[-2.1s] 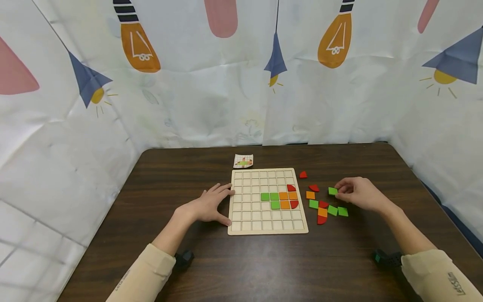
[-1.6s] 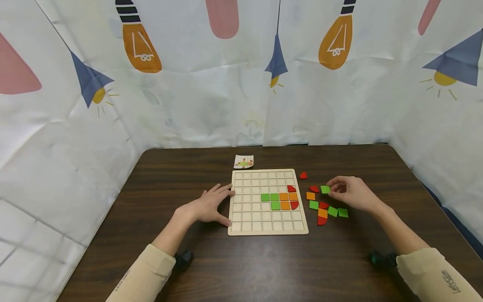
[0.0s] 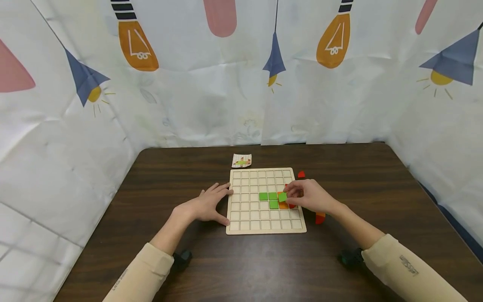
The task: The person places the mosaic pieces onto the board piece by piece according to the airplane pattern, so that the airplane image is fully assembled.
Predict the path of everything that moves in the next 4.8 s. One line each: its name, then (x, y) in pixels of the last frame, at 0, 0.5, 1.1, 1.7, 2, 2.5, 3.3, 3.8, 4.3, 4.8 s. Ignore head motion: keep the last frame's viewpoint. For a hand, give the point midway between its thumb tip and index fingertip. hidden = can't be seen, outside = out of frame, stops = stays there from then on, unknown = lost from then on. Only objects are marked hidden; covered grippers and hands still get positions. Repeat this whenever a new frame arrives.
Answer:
green square mosaic tile: (282, 197) (274, 200) (269, 202) (265, 204) stops
right hand: (279, 200) (270, 203) (264, 205) (260, 206) (259, 207) (261, 205) (287, 198) (304, 200) (305, 202) (306, 197)

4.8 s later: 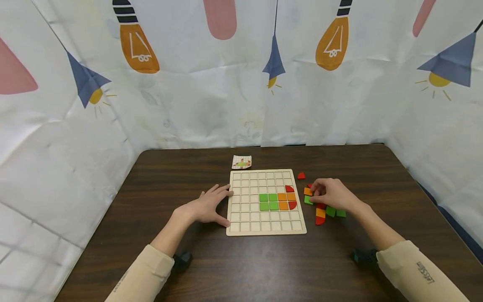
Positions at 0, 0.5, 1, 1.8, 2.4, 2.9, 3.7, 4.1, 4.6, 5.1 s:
green square mosaic tile: (309, 200) (309, 200) (309, 200) (310, 195) (302, 195) (292, 196) (274, 198) (267, 199) (261, 198) (259, 197)
right hand: (306, 198) (306, 203) (307, 204) (308, 199) (300, 197) (288, 198) (270, 200) (263, 202) (256, 200) (252, 200)

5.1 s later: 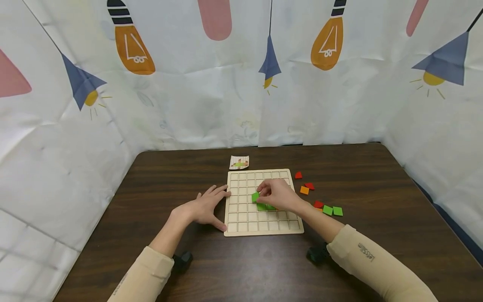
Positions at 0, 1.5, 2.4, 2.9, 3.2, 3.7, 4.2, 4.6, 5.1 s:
right hand: (249, 200) (245, 200) (252, 201) (252, 201) (266, 199) (291, 198) (311, 200) (321, 207) (320, 206)

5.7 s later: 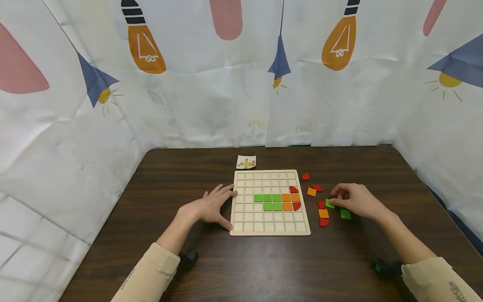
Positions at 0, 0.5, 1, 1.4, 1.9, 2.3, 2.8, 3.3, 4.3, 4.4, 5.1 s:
green square mosaic tile: (331, 203) (330, 203) (329, 202) (330, 199) (327, 196) (321, 195) (312, 196) (304, 197) (289, 198) (287, 198) (272, 200)
right hand: (326, 201) (328, 207) (327, 207) (328, 204) (325, 199) (319, 198) (309, 199) (301, 200) (285, 201) (283, 201) (267, 203)

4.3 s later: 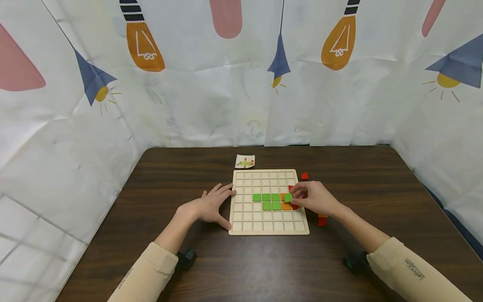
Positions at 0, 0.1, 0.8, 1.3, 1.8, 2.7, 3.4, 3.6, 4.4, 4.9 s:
green square mosaic tile: (288, 197) (286, 197) (271, 199) (265, 201) (260, 203) stops
right hand: (284, 200) (282, 200) (266, 203) (259, 204) (254, 207) (251, 209) (256, 205) (261, 202) (292, 186) (302, 178)

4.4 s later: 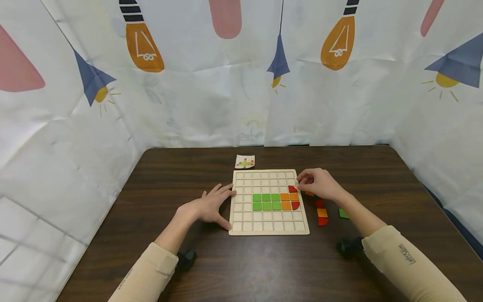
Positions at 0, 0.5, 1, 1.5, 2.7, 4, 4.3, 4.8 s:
green square mosaic tile: (343, 214) (343, 214) (343, 214) (343, 214) (338, 206) (335, 202) (333, 199) (323, 191)
right hand: (292, 186) (301, 178) (309, 179) (325, 193) (331, 198) (332, 206) (330, 203) (320, 195)

